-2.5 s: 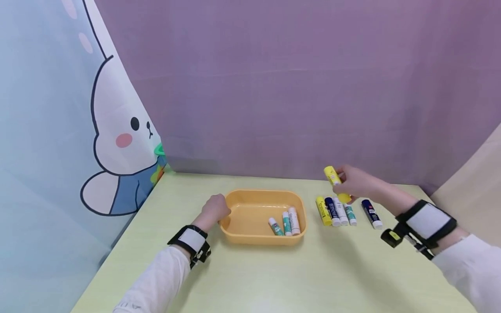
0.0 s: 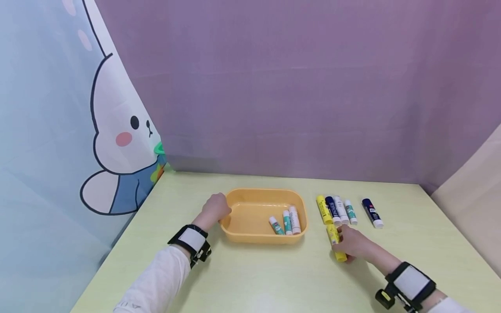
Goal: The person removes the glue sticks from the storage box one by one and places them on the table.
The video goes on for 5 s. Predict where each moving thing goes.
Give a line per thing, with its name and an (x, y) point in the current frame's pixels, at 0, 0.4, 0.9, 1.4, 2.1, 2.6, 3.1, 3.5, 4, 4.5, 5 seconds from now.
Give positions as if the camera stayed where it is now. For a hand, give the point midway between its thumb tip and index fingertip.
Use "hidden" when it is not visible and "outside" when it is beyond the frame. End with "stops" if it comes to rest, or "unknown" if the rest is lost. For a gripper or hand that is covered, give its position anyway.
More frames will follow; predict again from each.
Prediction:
right hand: (335, 242) (334, 242) (334, 242) (338, 237) (333, 176) (304, 171) (272, 187) (264, 205) (266, 216) (270, 221) (269, 223)

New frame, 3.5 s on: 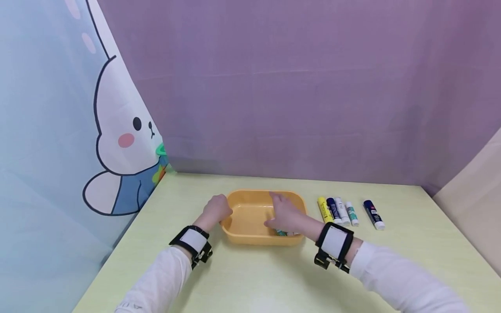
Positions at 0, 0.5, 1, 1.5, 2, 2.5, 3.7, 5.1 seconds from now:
green and white glue stick: (279, 231) hidden hidden hidden hidden hidden (316, 205) (364, 233)
right hand: (266, 206) (268, 217) (271, 222) (271, 224) (271, 224) (272, 221) (304, 199) (353, 225)

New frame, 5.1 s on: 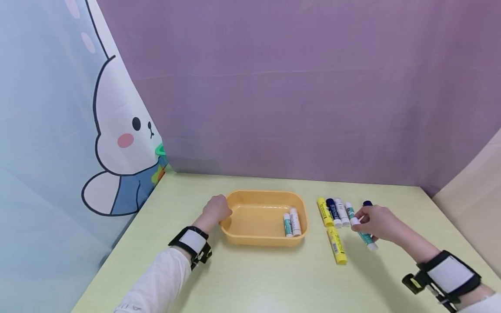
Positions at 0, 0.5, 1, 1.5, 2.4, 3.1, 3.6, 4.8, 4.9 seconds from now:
green and white glue stick: (364, 234) (362, 247) (357, 253) (354, 252) stops
right hand: (353, 226) (353, 238) (349, 244) (346, 244) (344, 243) (345, 240) (351, 228) (311, 174) (305, 175)

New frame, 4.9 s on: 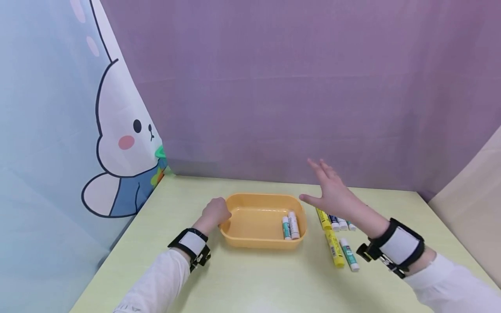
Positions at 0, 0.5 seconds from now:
right hand: (304, 178) (278, 193)

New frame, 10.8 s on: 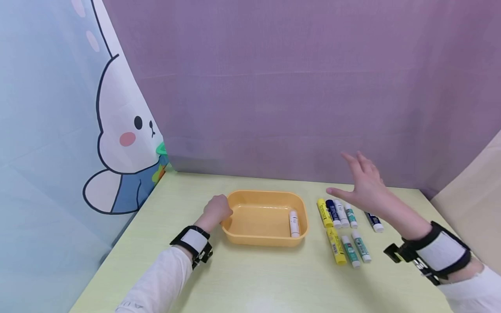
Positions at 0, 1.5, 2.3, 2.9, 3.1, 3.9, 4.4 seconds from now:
white glue stick: (294, 224) (294, 224) (293, 229) (291, 228) (290, 228) (289, 225) (298, 215)

